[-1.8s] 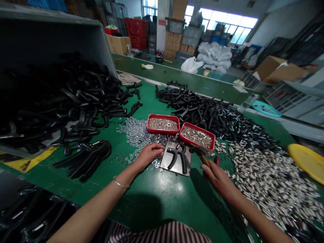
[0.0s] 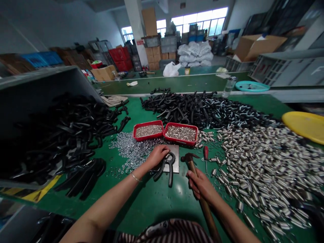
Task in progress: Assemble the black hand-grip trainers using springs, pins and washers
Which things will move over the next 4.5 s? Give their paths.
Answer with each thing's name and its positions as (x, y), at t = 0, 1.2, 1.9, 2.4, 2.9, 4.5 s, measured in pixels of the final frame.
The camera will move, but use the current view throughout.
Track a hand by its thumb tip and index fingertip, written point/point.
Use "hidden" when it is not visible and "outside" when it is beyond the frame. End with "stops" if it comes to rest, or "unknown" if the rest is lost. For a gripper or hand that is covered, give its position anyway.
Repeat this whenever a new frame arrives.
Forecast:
wooden-handled claw hammer: (198, 188) (182, 156) (183, 156) (188, 155) hidden hidden
black hand-grip trainer: (167, 166) (168, 165) (167, 165) (160, 167) (70, 172) hidden
stack of black hand-grip trainers: (85, 177) (85, 177) (85, 177) (85, 177) (85, 177) (72, 209)
left hand: (169, 150)/(170, 152) (165, 166)/(168, 164) (163, 169)/(161, 169) (156, 169)/(154, 168) (65, 177)/(65, 176) (85, 222)/(92, 212)
right hand: (188, 171)/(190, 176) (177, 153)/(179, 158) (179, 152)/(182, 157) (185, 157)/(186, 161) (165, 173)/(166, 164) (59, 184)/(65, 192)

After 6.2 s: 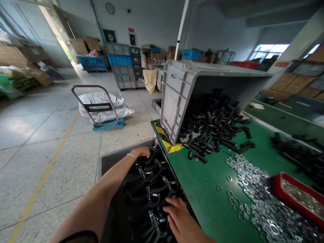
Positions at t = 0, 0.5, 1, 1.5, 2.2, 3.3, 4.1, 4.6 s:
stack of black hand-grip trainers: (148, 159) (154, 160) (157, 166) hidden hidden hidden hidden hidden
left hand: (152, 156)/(150, 155) (153, 162)/(152, 159) (201, 174)/(202, 174) (249, 198)/(251, 197) (273, 208)/(272, 207) (273, 209)/(267, 207) outside outside
right hand: (170, 217)/(163, 211) outside outside outside outside outside outside outside

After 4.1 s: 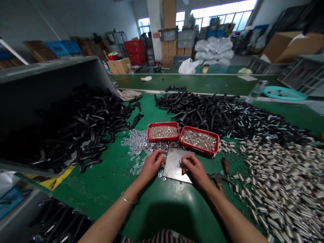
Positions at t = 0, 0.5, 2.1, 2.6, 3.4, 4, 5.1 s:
black grip handle with spring seat: hidden hidden (172, 162) (182, 193) (176, 161) (163, 169) (171, 161)
metal spring: (182, 164) (181, 163) (185, 164) (189, 176) (176, 154) (160, 153) (170, 153)
left hand: (163, 155)/(165, 154) (181, 162)/(181, 161) (178, 167)/(175, 161) (191, 183)/(193, 185) (180, 155)/(181, 155) (165, 153)/(167, 157) (175, 154)/(175, 157)
right hand: (184, 160)/(184, 161) (185, 160)/(185, 163) (185, 164)/(186, 161) (193, 177)/(189, 175) (192, 161)/(190, 160) (183, 171)/(183, 171) (178, 163)/(180, 161)

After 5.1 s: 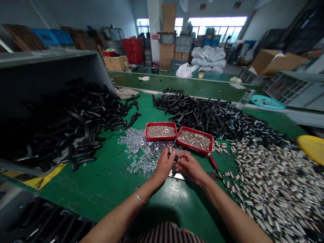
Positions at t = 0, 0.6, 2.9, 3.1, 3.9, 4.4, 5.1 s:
black grip handle with spring seat: (171, 158) (172, 156) hidden hidden (175, 169) (175, 170) (178, 168)
right hand: (178, 160)/(179, 158) (180, 162)/(179, 159) (227, 117)/(228, 116) (226, 126)/(226, 125) (234, 160)/(232, 157) (237, 162)/(230, 160) (190, 166)/(189, 163)

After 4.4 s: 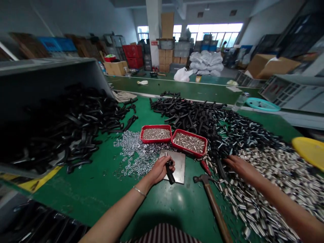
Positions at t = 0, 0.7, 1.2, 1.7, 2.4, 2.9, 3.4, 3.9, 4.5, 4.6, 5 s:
wooden-handled claw hammer: (213, 201) (213, 201) (213, 201) (213, 201) (213, 201) (213, 201) (213, 201) (213, 201) (210, 194) (210, 196) (204, 198)
black grip handle with spring seat: (170, 173) (172, 171) (174, 167) (170, 167) (174, 167) (172, 167) (172, 169) (169, 162) stops
metal spring: (166, 155) (169, 153) (173, 154) (170, 157) (173, 159) (168, 155) (173, 159) (177, 159) stops
left hand: (170, 156)/(171, 160) (175, 154)/(176, 159) (177, 156)/(174, 160) (174, 158)/(172, 162) (175, 158)/(175, 160) (172, 156)/(173, 159) (176, 160)/(175, 161) (183, 141)/(184, 142) (182, 139)/(183, 141) (183, 139)/(184, 140) (180, 138)/(182, 138)
right hand: (231, 164)/(225, 162) (182, 168)/(182, 165) (180, 162)/(180, 170) (176, 167)/(176, 175) (178, 162)/(176, 175) (177, 167)/(177, 164) (178, 167)/(176, 175) (206, 197)/(202, 189) (204, 188)/(203, 175) (202, 188)/(202, 176) (199, 186)/(195, 184)

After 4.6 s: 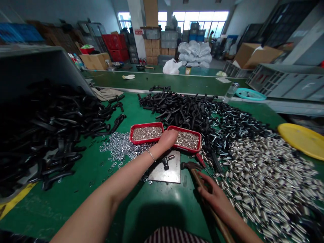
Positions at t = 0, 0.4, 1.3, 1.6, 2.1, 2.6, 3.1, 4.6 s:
wooden-handled claw hammer: (207, 192) (201, 196) (194, 171) (189, 167) (189, 158) (200, 175) stops
black grip handle with spring seat: (163, 162) (163, 162) (164, 164) (163, 163) (163, 166) (160, 164) (160, 164) (165, 179)
left hand: (175, 136)/(176, 137) (172, 136)/(175, 136) (170, 160)/(166, 157) (168, 171)/(163, 146) (162, 161)/(155, 143) (134, 122)/(137, 119) (162, 114)/(163, 115) (164, 169)/(165, 170)
right hand: (198, 186)/(198, 173) (195, 185)/(191, 182) (190, 171)/(189, 175) (185, 169)/(184, 170) (178, 172)/(177, 162) (173, 165)/(172, 160) (171, 165)/(171, 161) (167, 169)/(170, 175)

